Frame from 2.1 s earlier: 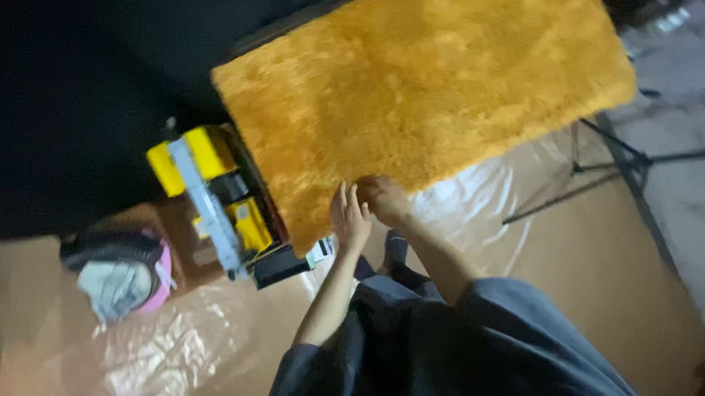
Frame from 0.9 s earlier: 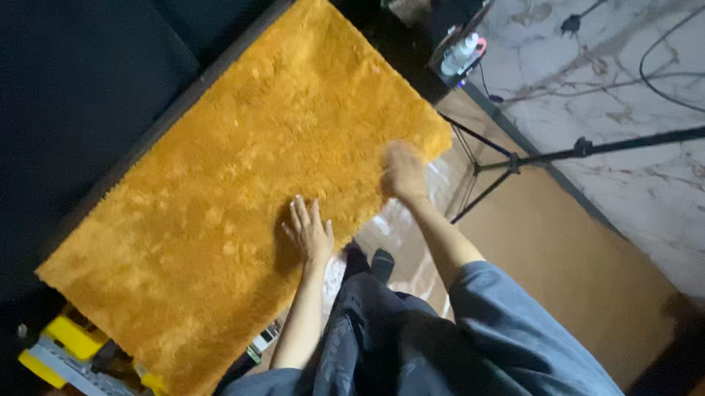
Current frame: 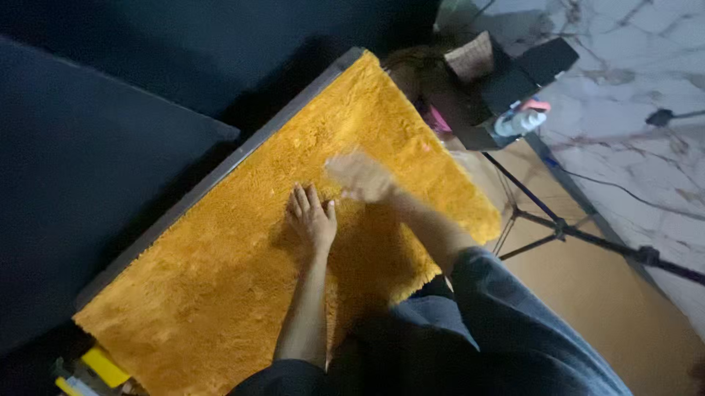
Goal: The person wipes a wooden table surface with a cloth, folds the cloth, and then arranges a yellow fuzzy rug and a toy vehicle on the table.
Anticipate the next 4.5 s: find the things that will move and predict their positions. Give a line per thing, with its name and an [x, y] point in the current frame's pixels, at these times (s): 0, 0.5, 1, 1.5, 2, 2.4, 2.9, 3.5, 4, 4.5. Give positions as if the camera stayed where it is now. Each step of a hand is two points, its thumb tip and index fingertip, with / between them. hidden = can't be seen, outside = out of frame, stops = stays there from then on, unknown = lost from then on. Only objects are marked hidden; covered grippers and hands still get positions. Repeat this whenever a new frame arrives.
yellow fuzzy rug: [281, 242] [281, 242] [294, 270] [288, 272] [282, 256] [264, 250] [270, 247] stops
left hand: [333, 200]/[310, 183] [339, 172]/[305, 158] [383, 157]/[344, 131] [396, 156]/[356, 123] [363, 159]/[344, 141] [303, 208]/[293, 201] [315, 198]/[293, 193] [287, 212]/[256, 209] [261, 269]/[230, 272] [269, 312]/[240, 318]
right hand: [341, 182]/[327, 155] [357, 140]/[353, 123] [392, 130]/[390, 130] [415, 160]/[426, 175] [418, 130]/[428, 116] [391, 101]/[393, 97] [308, 133]/[300, 116] [299, 168]/[286, 143] [254, 208]/[238, 182] [248, 281]/[227, 265]

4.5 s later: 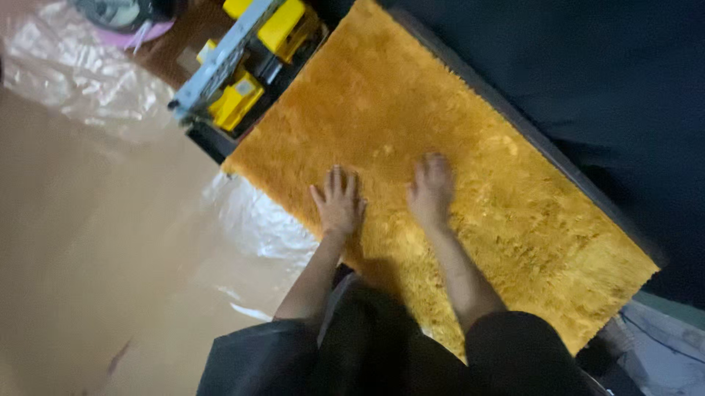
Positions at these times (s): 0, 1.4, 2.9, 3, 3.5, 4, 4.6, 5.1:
yellow fuzzy rug: [435, 187] [435, 187] [435, 187] [435, 187] [435, 187] [435, 187] [397, 211] [424, 227]
left hand: [369, 203]/[357, 172] [242, 196]/[237, 184] [272, 124]/[264, 109] [271, 135]/[269, 116] [258, 208]/[267, 191] [243, 213]/[252, 207] [337, 298]/[366, 287] [348, 294]/[367, 274]
right hand: [410, 180]/[424, 154] [260, 160]/[253, 155] [309, 76]/[323, 52] [297, 96]/[311, 70] [274, 212]/[286, 207] [275, 240]/[285, 233] [416, 328]/[412, 327] [473, 380]/[476, 386]

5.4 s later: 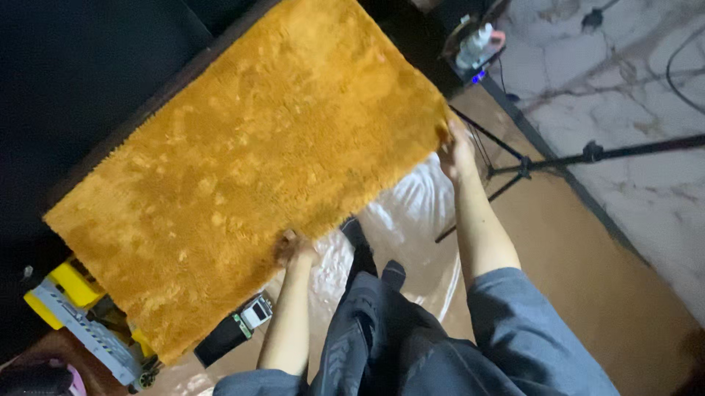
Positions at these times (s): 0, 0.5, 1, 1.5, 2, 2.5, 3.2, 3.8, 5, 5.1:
yellow fuzzy rug: [251, 176] [259, 152] [257, 131] [264, 144] [261, 150] [256, 151] [256, 151] [256, 151] [262, 146] [265, 138]
left hand: [317, 249]/[299, 229] [351, 169]/[340, 162] [373, 73]/[364, 51] [363, 77]/[358, 67] [383, 63]/[352, 43] [371, 66]/[329, 53] [256, 143]/[218, 147] [283, 157]/[232, 151] [300, 216]/[301, 213] [274, 237]/[275, 235]
right hand: [450, 123]/[450, 115] [481, 109]/[479, 108] [416, 48]/[413, 47] [411, 46]/[408, 47] [373, 9]/[373, 10] outside [241, 69]/[236, 32] [287, 113]/[277, 87] [304, 214]/[298, 212] [284, 235]/[280, 233]

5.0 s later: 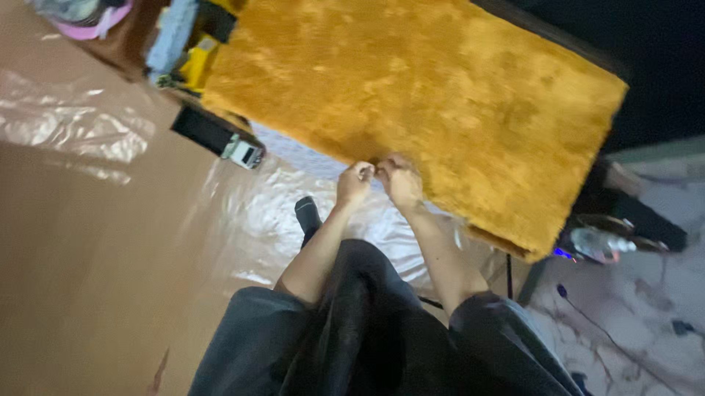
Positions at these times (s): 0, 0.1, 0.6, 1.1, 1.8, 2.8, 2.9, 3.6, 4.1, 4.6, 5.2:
yellow fuzzy rug: [413, 105] [422, 105] [446, 89] [446, 89] [438, 92] [464, 46] stops
checkered cloth: [64, 8] [64, 8] [64, 8] [64, 8] [64, 8] [64, 8] [64, 8] [64, 8] [64, 8] [64, 8] [24, 42]
left hand: [373, 169]/[374, 168] [342, 154]/[342, 154] [273, 139]/[274, 137] [308, 114]/[282, 87] [267, 118]/[266, 113] [243, 117]/[240, 111] [228, 116]/[228, 109] [112, 152]/[118, 145] [60, 99]/[68, 92] [54, 82]/[63, 79] [8, 88]/[23, 86]
right hand: [381, 173]/[381, 167] [351, 163]/[352, 159] [303, 138]/[299, 132] [309, 56]/[304, 30] outside [272, 93]/[265, 69] [255, 98]/[246, 79] [140, 118]/[133, 112] [117, 57]/[115, 50] [106, 50]/[98, 33] [54, 44]/[39, 23]

